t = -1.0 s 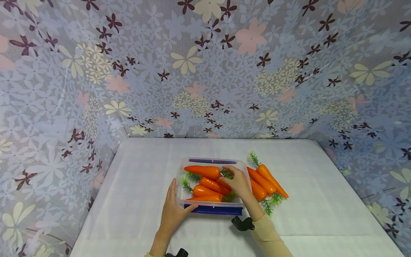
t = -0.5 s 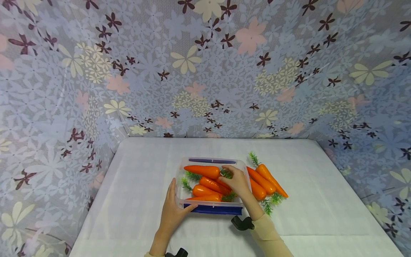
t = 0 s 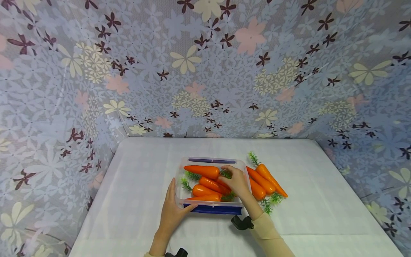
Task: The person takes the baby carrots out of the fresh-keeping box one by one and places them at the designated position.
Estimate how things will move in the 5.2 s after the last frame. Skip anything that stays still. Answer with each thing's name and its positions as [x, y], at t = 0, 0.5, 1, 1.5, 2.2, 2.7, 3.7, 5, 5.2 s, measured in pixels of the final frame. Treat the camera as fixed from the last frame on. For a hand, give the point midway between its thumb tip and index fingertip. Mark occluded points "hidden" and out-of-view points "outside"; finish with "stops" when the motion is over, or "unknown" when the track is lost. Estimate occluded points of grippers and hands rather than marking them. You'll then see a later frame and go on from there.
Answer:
orange toy carrot with green leaves: [205, 171] [205, 172] [206, 172] [207, 173] [216, 165] [234, 159] [265, 162] [278, 170] [279, 172]
right hand: [224, 172] [226, 175] [224, 178] [224, 177] [233, 171] [251, 167] [278, 172] [290, 182] [291, 183]

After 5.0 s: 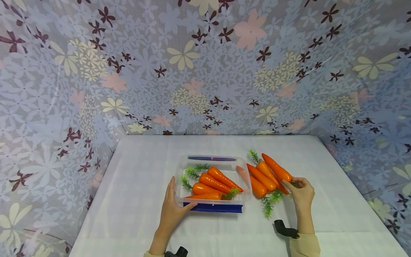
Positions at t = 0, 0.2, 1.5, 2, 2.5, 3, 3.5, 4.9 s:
right hand: [291, 180] [292, 181] [295, 180] [291, 172] [273, 167] [252, 165] [236, 163] [229, 173]

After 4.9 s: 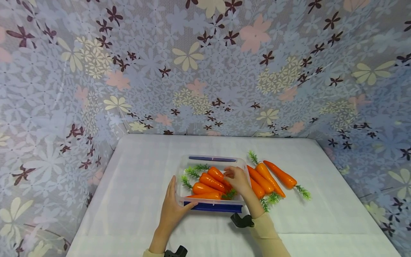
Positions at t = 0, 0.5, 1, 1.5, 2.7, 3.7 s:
orange toy carrot with green leaves: [221, 178] [221, 178] [221, 177] [221, 177] [220, 171] [243, 164]
right hand: [229, 173] [229, 176] [228, 178] [228, 178] [229, 173] [251, 167]

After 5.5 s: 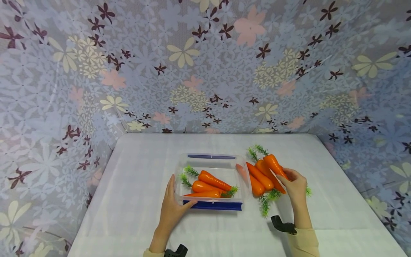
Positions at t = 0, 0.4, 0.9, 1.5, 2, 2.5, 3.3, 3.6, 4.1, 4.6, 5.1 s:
orange toy carrot with green leaves: [275, 167] [276, 171] [278, 172] [278, 174] [278, 174] [279, 178] stops
right hand: [283, 170] [284, 174] [286, 176] [286, 178] [286, 178] [284, 170] [261, 163] [250, 162] [233, 165] [227, 170] [224, 175]

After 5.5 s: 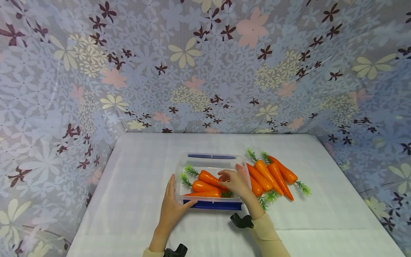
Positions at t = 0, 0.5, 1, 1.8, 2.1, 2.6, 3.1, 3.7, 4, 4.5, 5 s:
orange toy carrot with green leaves: [213, 180] [213, 180] [213, 180] [212, 171] [213, 169] [218, 165] [235, 162] [258, 161] [268, 161] [280, 164] [284, 167]
right hand: [223, 178] [222, 181] [223, 180] [224, 172] [226, 170] [231, 167] [247, 165] [269, 165] [278, 167] [288, 170] [292, 174]

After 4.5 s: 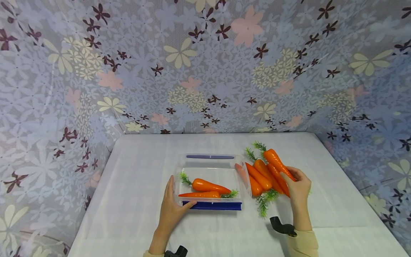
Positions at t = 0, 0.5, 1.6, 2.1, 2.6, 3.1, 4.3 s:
orange toy carrot with green leaves: [278, 163] [282, 166] [286, 171] [287, 175] stops
right hand: [288, 169] [291, 173] [294, 178] [296, 181] [296, 180] [285, 167] [239, 164]

